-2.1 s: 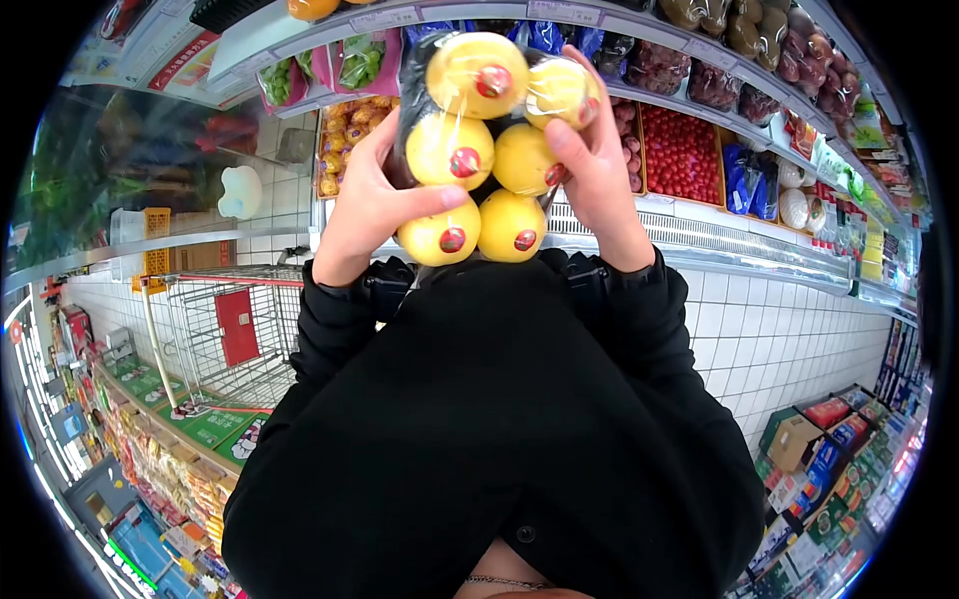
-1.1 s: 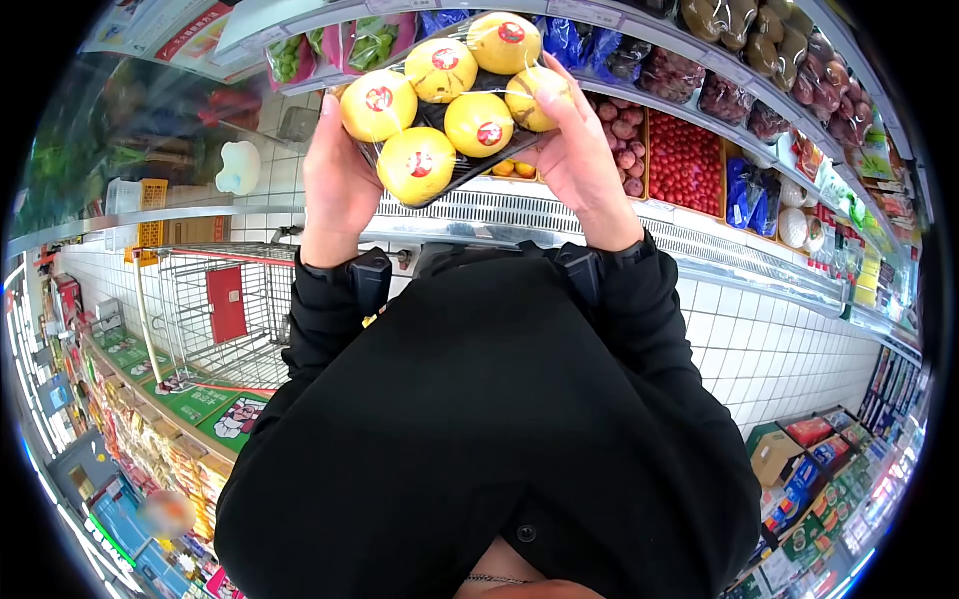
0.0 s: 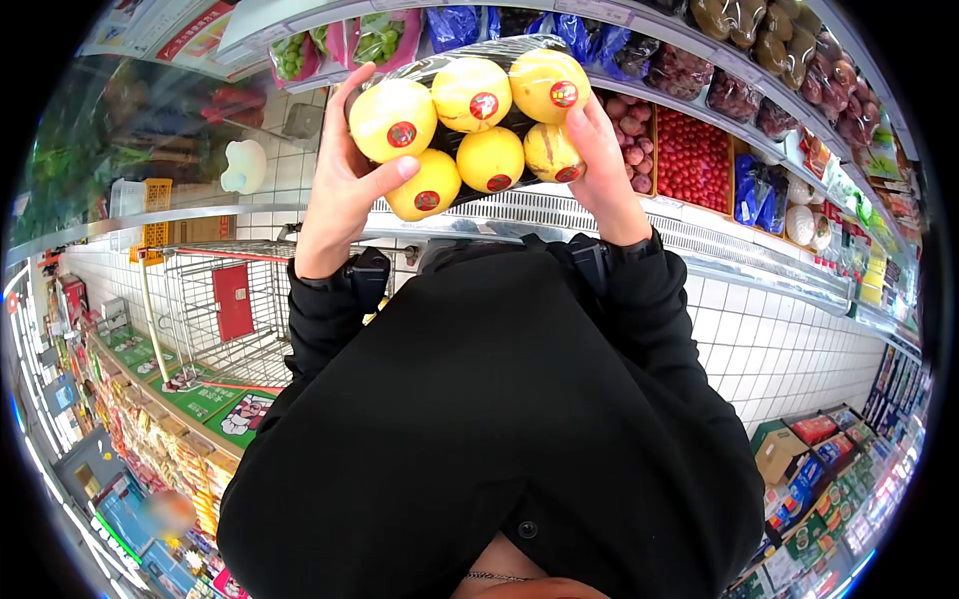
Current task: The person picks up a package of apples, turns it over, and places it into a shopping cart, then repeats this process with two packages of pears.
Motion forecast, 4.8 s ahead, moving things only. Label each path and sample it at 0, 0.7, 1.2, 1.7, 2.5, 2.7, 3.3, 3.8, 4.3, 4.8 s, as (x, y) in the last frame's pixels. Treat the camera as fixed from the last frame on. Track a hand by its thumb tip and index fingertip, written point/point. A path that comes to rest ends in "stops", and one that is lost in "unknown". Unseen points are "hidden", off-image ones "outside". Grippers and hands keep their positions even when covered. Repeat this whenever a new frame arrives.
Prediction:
wrapped black tray of six yellow fruits: (472, 127) (485, 140) (496, 151) (485, 162) (309, 192) (286, 195) (256, 232) (248, 232) (279, 220) (279, 217)
left hand: (418, 158)/(372, 69) (425, 178)/(384, 81) (410, 133)/(405, 90) (404, 132)/(407, 96) (235, 157)/(274, 138) (219, 165)/(259, 145) (198, 204)/(233, 186) (187, 215)/(234, 186) (218, 221)/(259, 203) (218, 211)/(261, 196)
right hand: (570, 107)/(542, 65) (563, 115)/(570, 49) (585, 117)/(573, 73) (567, 141)/(568, 96) (364, 239)/(401, 116) (336, 263)/(373, 123) (298, 240)/(263, 197) (273, 260)/(270, 180) (305, 219)/(330, 201) (301, 250)/(326, 216)

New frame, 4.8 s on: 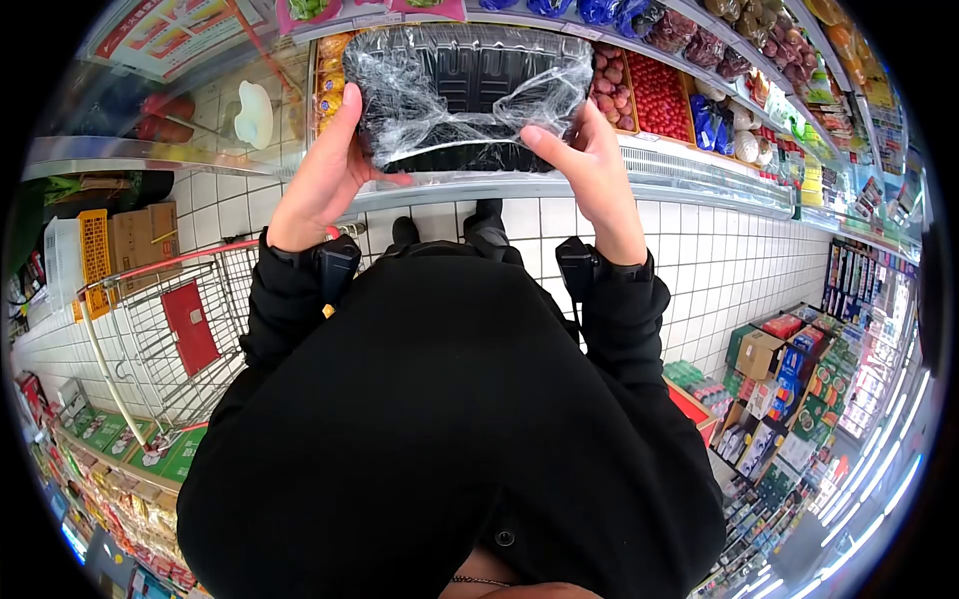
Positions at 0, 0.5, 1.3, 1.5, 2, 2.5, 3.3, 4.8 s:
wrapped black tray of six yellow fruits: (469, 96) (464, 80) (429, 92) (432, 101) (430, 113) (417, 130) (395, 133) (363, 140)
left hand: (347, 87)/(399, 85) (295, 80)/(364, 53) (349, 113)/(341, 39) (367, 128)/(331, 31) (370, 122)/(354, 59) (356, 175)/(326, 71) (344, 194)/(334, 117) (295, 136)/(300, 108)
right hand: (527, 129)/(534, 101) (519, 129)/(577, 47) (549, 85)/(557, 32) (502, 103)/(531, 47) (487, 112)/(532, 42) (508, 112)/(524, 47) (441, 168)/(520, 37) (441, 90)/(428, 62)

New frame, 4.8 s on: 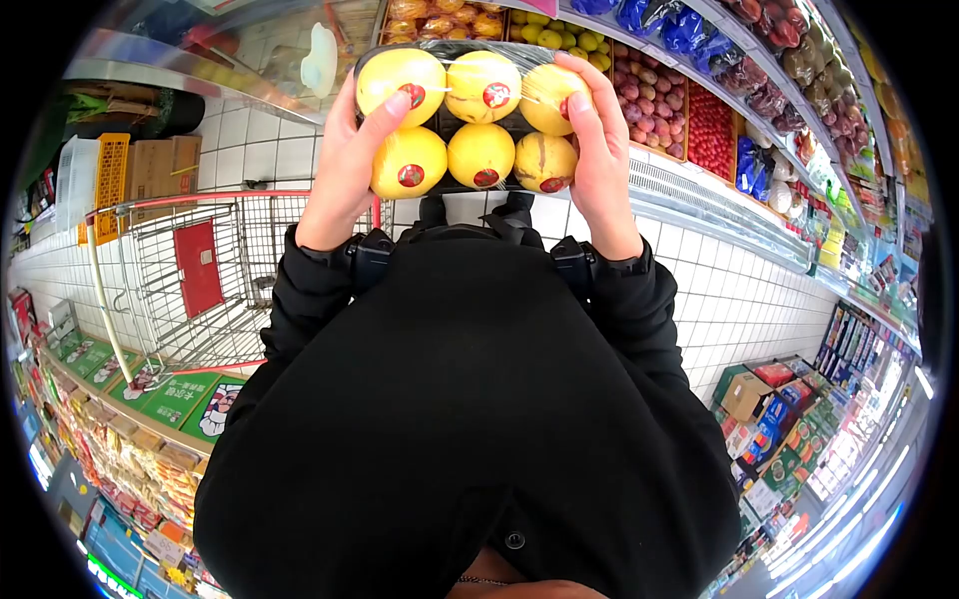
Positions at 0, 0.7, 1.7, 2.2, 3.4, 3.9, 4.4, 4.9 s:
wrapped black tray of six yellow fruits: (477, 120) (541, 101) (389, 269) (283, 309) (340, 226) stops
left hand: (405, 95)/(405, 65) (468, 62)/(487, 69) (367, 305)/(365, 288) (275, 340)/(280, 323) (338, 239)/(369, 224) (346, 231)/(375, 214) stops
right hand: (571, 95)/(560, 60) (619, 77)/(600, 60) (382, 233)/(359, 206) (261, 287)/(254, 259) (321, 246)/(316, 230) stops

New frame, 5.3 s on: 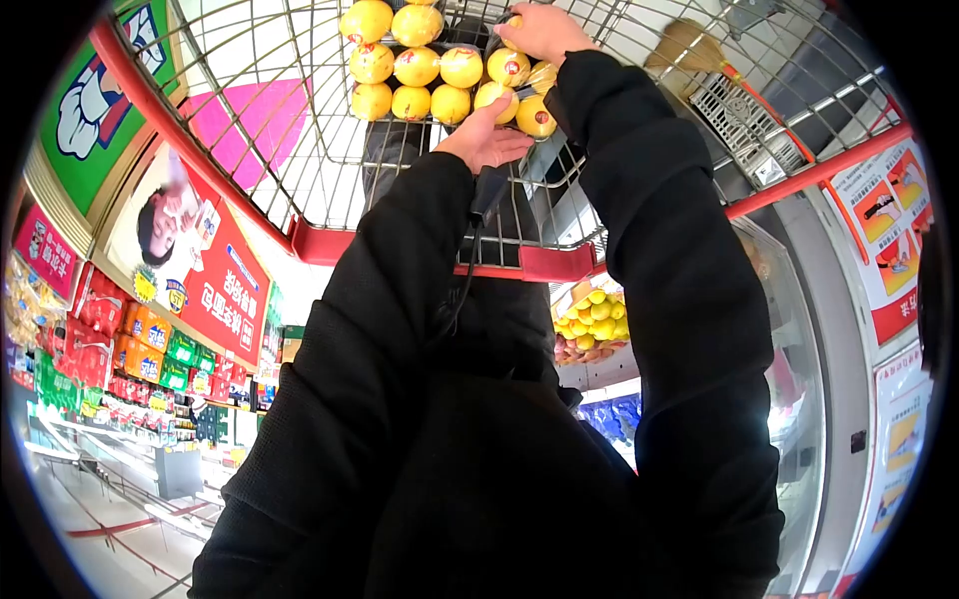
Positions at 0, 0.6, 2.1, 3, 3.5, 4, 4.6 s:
wrapped black tray of six yellow fruits: (524, 75) (523, 76) (524, 83) (607, 425) hidden hidden hidden
left hand: (508, 93)/(517, 124) (509, 96)/(520, 114) (504, 101)/(503, 112) (674, 467)/(710, 407) (641, 484)/(653, 469) (684, 485)/(696, 476) (715, 506)/(724, 499)
right hand: (498, 25)/(522, 14) (503, 32)/(517, 12) (509, 47)/(529, 23) (632, 428)/(643, 412) (587, 457)/(598, 447) (626, 473)/(637, 466) (667, 489)/(681, 482)

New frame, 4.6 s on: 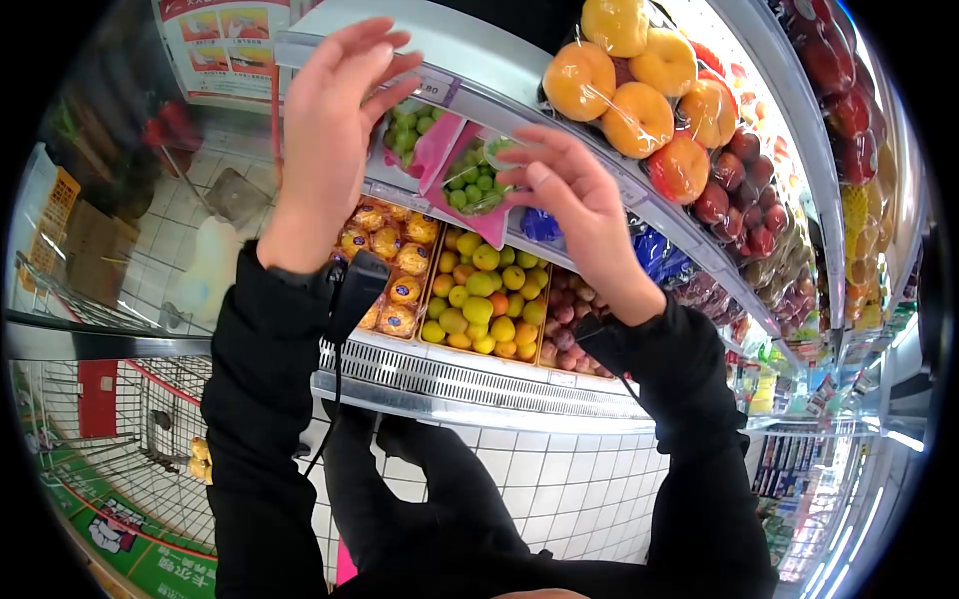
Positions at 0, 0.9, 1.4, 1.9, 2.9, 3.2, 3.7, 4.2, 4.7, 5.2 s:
wrapped black tray of six yellow fruits: hidden outside outside outside hidden hidden outside (426, 49) (366, 472) (472, 499)
left hand: (376, 44)/(393, 22) outside outside outside outside outside outside (337, 75)/(309, 33) (155, 495)/(208, 359) (243, 501)/(285, 358)
right hand: (535, 168)/(518, 133) outside outside outside outside outside outside (506, 92)/(539, 44) (551, 505)/(471, 358) (710, 377)/(596, 359)

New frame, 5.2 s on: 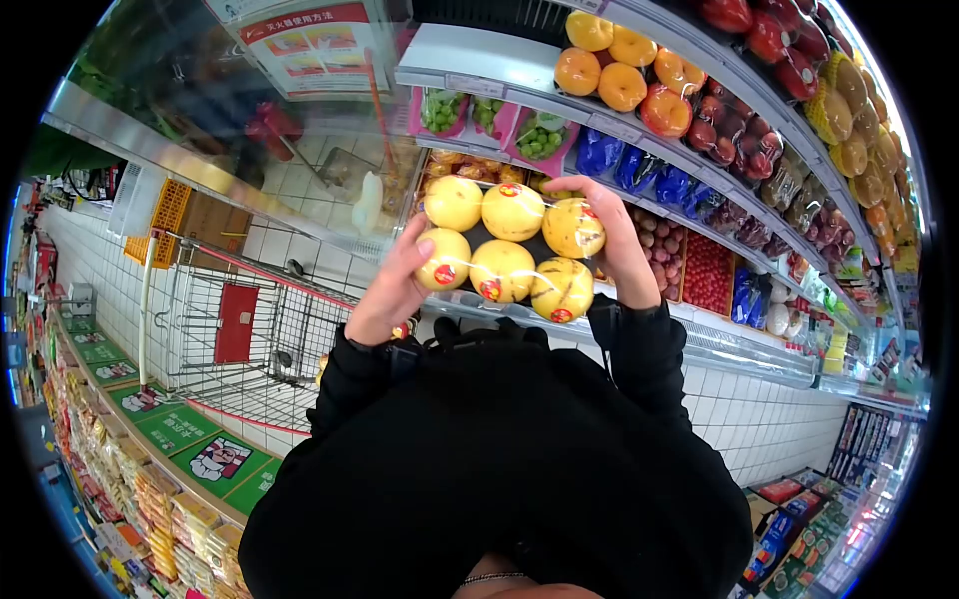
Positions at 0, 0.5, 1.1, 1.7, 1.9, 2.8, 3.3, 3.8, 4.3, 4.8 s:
wrapped black tray of six yellow fruits: (508, 247) (508, 209) (517, 202) (509, 231) (507, 240) (509, 237) (512, 227) (506, 225) (491, 196) (485, 176)
left hand: (424, 239)/(438, 210) (427, 206)/(448, 192) (456, 195)/(451, 173) (458, 217)/(448, 200) (451, 222)/(448, 210) (413, 221)/(451, 216) (440, 248)/(456, 224) (463, 267)/(451, 218) (446, 244)/(420, 195) (426, 236)/(424, 193)
right hand: (586, 189)/(549, 191) (608, 196)/(576, 143) (569, 188)/(581, 134) (552, 220)/(565, 163) (555, 220)/(559, 170) (583, 205)/(567, 171) (581, 200)/(561, 180) (577, 198)/(564, 171) (565, 198)/(577, 147) (537, 216)/(580, 127)

